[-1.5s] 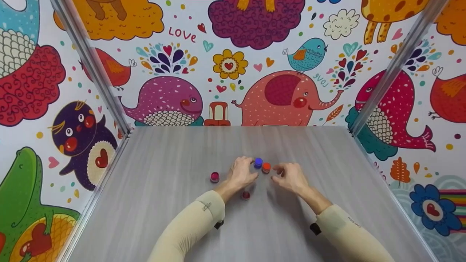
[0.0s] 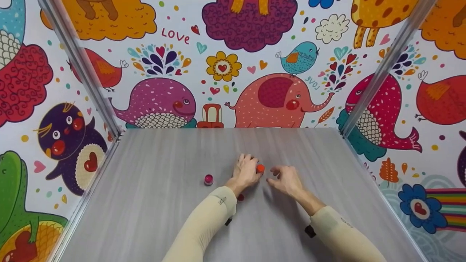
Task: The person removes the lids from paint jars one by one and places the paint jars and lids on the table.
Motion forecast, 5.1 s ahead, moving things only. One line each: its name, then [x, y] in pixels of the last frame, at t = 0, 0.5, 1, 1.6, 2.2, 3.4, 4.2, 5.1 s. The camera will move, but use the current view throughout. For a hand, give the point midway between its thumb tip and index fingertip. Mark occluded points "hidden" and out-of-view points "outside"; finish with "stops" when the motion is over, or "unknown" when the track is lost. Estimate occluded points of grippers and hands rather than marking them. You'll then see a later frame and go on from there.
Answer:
blue paint jar: hidden [253, 167] [252, 166] [252, 166] [252, 166] [252, 166] [253, 161] [261, 160]
blue jar lid: hidden [254, 164] [252, 163] [252, 163] [253, 163] [253, 162] [254, 157] [263, 157]
left hand: [259, 170] [254, 169] [250, 168] [250, 170] [251, 168] [250, 170] [253, 163] [263, 166]
right hand: [269, 178] [267, 177] [262, 173] [259, 171] [259, 170] [261, 170] [261, 168] [265, 160]

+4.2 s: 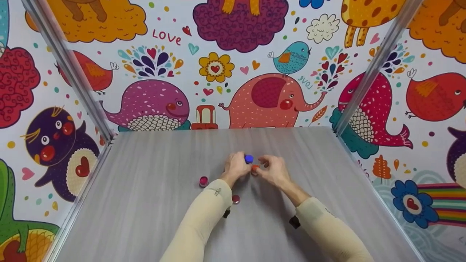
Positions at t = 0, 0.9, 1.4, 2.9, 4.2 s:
blue paint jar: [248, 162] [256, 161] [257, 161] [248, 178] [246, 180]
blue jar lid: [249, 158] [258, 158] [260, 159] [251, 176] [248, 177]
left hand: [248, 164] [258, 166] [260, 166] [252, 182] [251, 184]
right hand: [256, 168] [259, 160] [259, 161] [248, 180] [245, 182]

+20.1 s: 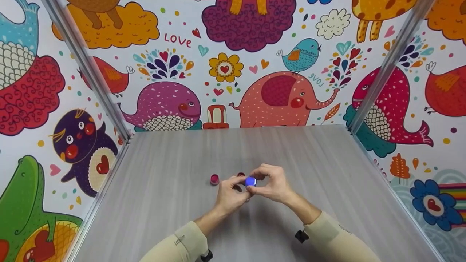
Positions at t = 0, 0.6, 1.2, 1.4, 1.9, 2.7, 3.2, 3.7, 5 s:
blue paint jar: [249, 184] [249, 185] [250, 187] [251, 187] [249, 186] [241, 180] [231, 177] [220, 174] [197, 174]
blue jar lid: [250, 182] [251, 183] [253, 185] [253, 185] [253, 181] [252, 179] [250, 179] [243, 182] [216, 194]
left hand: [254, 188] [254, 189] [257, 191] [257, 192] [255, 188] [247, 185] [236, 181] [226, 178] [201, 178]
right hand: [248, 186] [248, 186] [249, 188] [250, 188] [250, 186] [250, 184] [247, 184] [241, 187] [214, 198]

